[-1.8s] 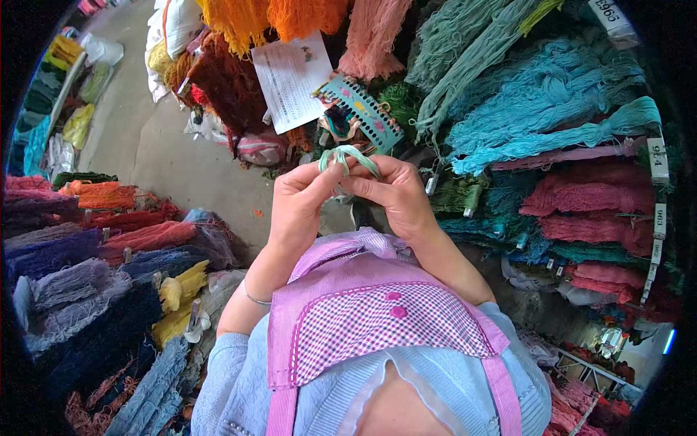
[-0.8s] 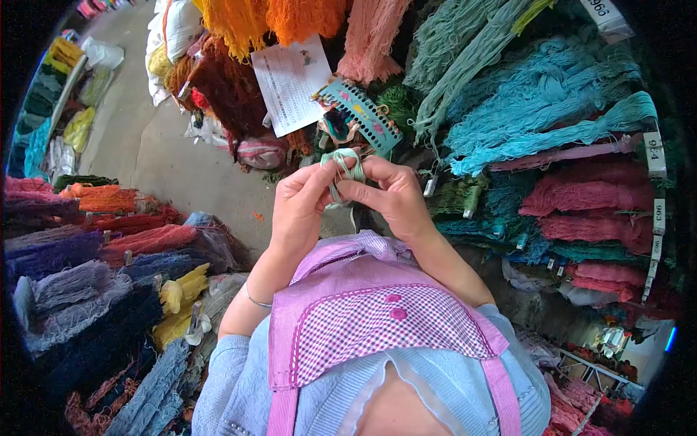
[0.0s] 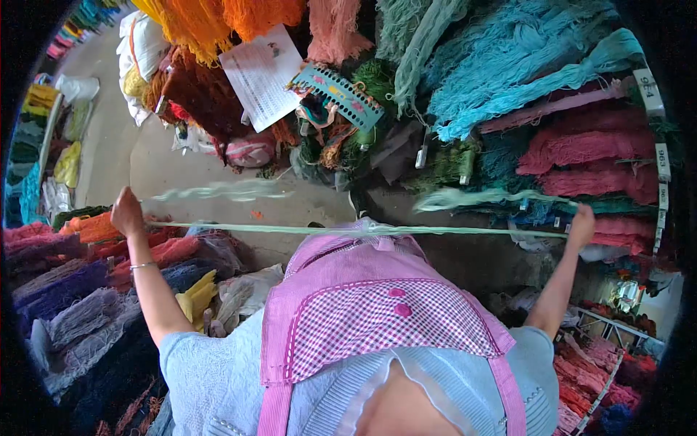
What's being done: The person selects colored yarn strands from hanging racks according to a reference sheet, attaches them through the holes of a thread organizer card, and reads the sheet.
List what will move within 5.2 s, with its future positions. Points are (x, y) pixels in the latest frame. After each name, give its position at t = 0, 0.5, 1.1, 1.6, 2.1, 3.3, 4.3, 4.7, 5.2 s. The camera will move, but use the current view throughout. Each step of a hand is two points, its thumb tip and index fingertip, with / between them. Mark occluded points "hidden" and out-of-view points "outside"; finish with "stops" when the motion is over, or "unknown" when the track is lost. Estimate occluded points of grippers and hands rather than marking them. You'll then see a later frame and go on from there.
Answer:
turquoise thread organizer card: (338, 94) (338, 94) (338, 94) (338, 94) (338, 94) (327, 100) (322, 91) (328, 94) (323, 98)
mint green yarn strands: (501, 230) (468, 233) (562, 117) (470, 129) (425, 198) (351, 102) (338, 121) (355, 123) (327, 137)
thin mint green yarn skein: (218, 226) (189, 188) outside (397, 64) (399, 70) hidden hidden hidden hidden
left hand: (128, 192)/(127, 197) (241, 177)/(244, 187) unknown
right hand: (581, 212)/(580, 208) (543, 199)/(532, 175) (589, 79)/(565, 83) (475, 151)/(452, 164) (460, 274)/(461, 270) (351, 104)/(354, 102) (350, 122)/(350, 113) (355, 123)/(354, 101) (351, 110)/(347, 114)

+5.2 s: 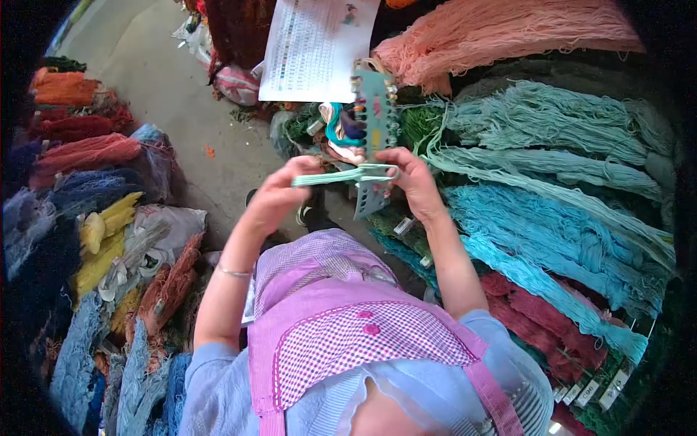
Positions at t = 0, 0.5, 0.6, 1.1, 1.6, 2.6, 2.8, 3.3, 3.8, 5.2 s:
turquoise thread organizer card: (376, 136) (366, 135) (362, 133) (389, 140) (398, 137) stops
white printed reference sheets: (318, 44) (318, 44) (318, 44) (318, 44) (316, 41) (286, 70) (284, 71) (289, 105) (380, 94) (299, 133)
mint green yarn strands: (343, 175) (309, 172) (319, 170) (348, 173) hidden hidden hidden hidden hidden hidden
left hand: (304, 195)/(306, 186) (300, 189)/(300, 177) (336, 182)/(338, 170) (327, 181)/(324, 184) (270, 92)/(273, 98) (261, 139)/(258, 137) (262, 140)/(261, 136) (241, 107)/(252, 98) (212, 168)/(232, 135) (213, 45)/(219, 50)
right hand: (391, 167)/(379, 159) (364, 178)/(376, 154) (364, 176)/(372, 154) (403, 160)/(396, 151) (322, 140)/(326, 118) (313, 145)/(313, 132) (328, 138)/(317, 127) (336, 118)/(348, 114) (632, 66)/(630, 67) (362, 176)/(359, 165)

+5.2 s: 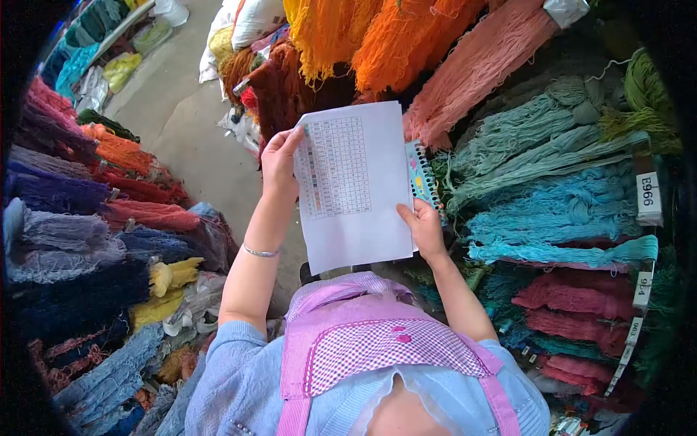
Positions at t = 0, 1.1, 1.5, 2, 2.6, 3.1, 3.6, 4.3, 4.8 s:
white printed reference sheets: (355, 185) (360, 150) stops
olive green yarn skein: hidden hidden (463, 279) (463, 279) (464, 294) (466, 305) (483, 286) (419, 243) (417, 245)
left hand: (299, 130)/(301, 134) (329, 163)/(328, 167) (315, 169)/(324, 176) (332, 269)/(336, 268) (338, 287)/(338, 287) (292, 285)/(295, 282) (413, 301)/(404, 294) (415, 220)/(435, 216) (426, 250)/(438, 240)
right hand: (398, 209)/(395, 204) (426, 300)/(434, 294) (449, 322)/(448, 320) (457, 292)/(465, 284) (467, 298)/(470, 295) (483, 308)/(478, 308) (503, 277)/(477, 267) (465, 280)/(460, 263) (436, 265)/(436, 263)

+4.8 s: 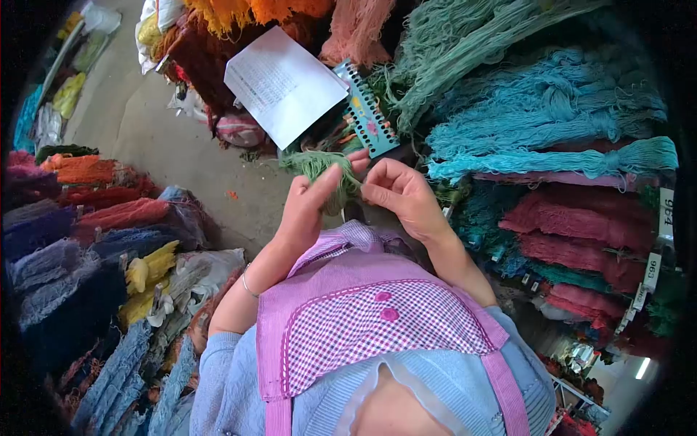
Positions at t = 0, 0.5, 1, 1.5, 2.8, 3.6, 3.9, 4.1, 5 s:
olive green yarn skein: (325, 169) (322, 183) (323, 189) (321, 191) (332, 203) (325, 192) (322, 192) (322, 194) (257, 205)
olive green yarn strands: hidden hidden hidden hidden hidden (375, 183) (377, 183) (374, 189) (466, 216)
left hand: (341, 173)/(362, 159) (341, 179)/(351, 169) (342, 190)/(355, 181) (346, 194)/(353, 183) (329, 182)/(353, 170) (346, 196)/(355, 183) (341, 194)/(351, 183) (341, 191)/(353, 186) (197, 186)/(199, 196)
right hand: (366, 190)/(367, 188) (367, 196)/(357, 195) (372, 192)/(361, 198) (371, 192)/(361, 199) (392, 169)/(375, 179) (375, 201)/(371, 195) (376, 200)/(371, 194) (368, 198)/(364, 195) (533, 220)/(533, 220)

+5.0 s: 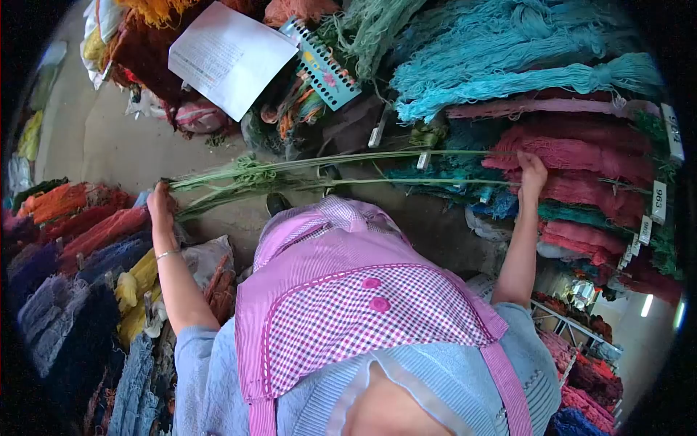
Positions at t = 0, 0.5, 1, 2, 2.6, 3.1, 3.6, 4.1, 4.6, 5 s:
olive green yarn skein: (218, 183) (193, 184) (260, 201) (179, 183) (154, 192) (288, 107) (197, 183) (117, 206) (123, 227) (187, 169)
olive green yarn strands: (446, 155) (426, 162) (475, 241) (464, 226) (414, 136) (377, 132) (329, 130) (411, 161) (350, 158) (232, 159)
left hand: (161, 182)/(165, 191) (149, 177)/(147, 187) (260, 198)/(255, 207) (154, 181)/(156, 190) (186, 174)/(194, 162) (317, 109)/(314, 91) (204, 182)/(204, 191) (123, 196)/(125, 200) (109, 199)/(115, 206) (178, 147)/(183, 161)
right hand: (520, 155)/(519, 155) (528, 164)/(527, 166) (607, 262)/(600, 248) (591, 219)/(588, 217) (429, 144)/(426, 137) (324, 85)/(320, 84) (455, 86)/(452, 95) (520, 172)/(518, 174) (496, 194)/(493, 200) (246, 169)/(250, 181)

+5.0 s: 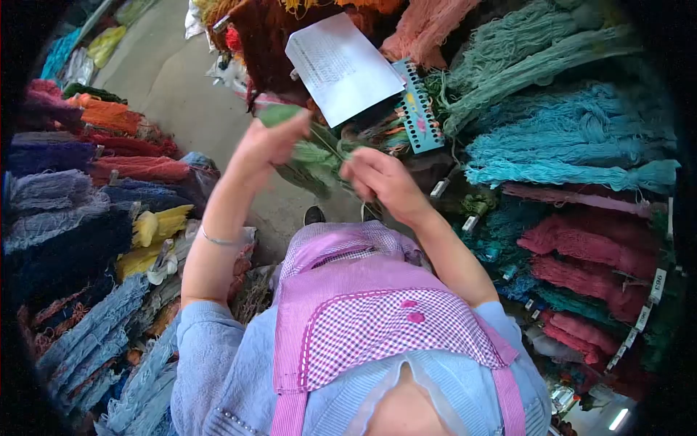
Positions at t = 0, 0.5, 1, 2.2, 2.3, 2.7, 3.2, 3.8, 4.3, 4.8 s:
turquoise thread organizer card: (416, 107) (416, 107) (416, 107) (408, 103) (408, 102) (402, 94) (400, 95) (403, 93) (410, 109) (410, 109)
olive green yarn skein: (300, 142) (242, 159) (333, 144) (370, 129) (368, 128) (386, 124) (309, 164) (245, 184) (381, 202) (435, 225)
olive green yarn strands: (348, 153) (461, 189) (425, 123) (410, 123) (408, 121) (405, 124) (369, 134) (358, 139) hidden hidden
left hand: (301, 119)/(298, 134) (227, 134)/(236, 138) (385, 127)/(391, 128) (388, 128)/(393, 130) (384, 126)/(392, 125) (405, 133)/(401, 130) (298, 160)/(293, 174) (268, 182)/(268, 199) (368, 222)/(360, 217) (355, 209)/(357, 200)
right hand: (358, 166)/(354, 178) (537, 201)/(533, 206) (432, 128)/(431, 125) (408, 130)/(412, 120) (407, 132)/(411, 119) (408, 132)/(401, 107) (404, 131)/(400, 114) (403, 141)/(397, 117) (384, 228)/(385, 215) (462, 227)/(470, 222)

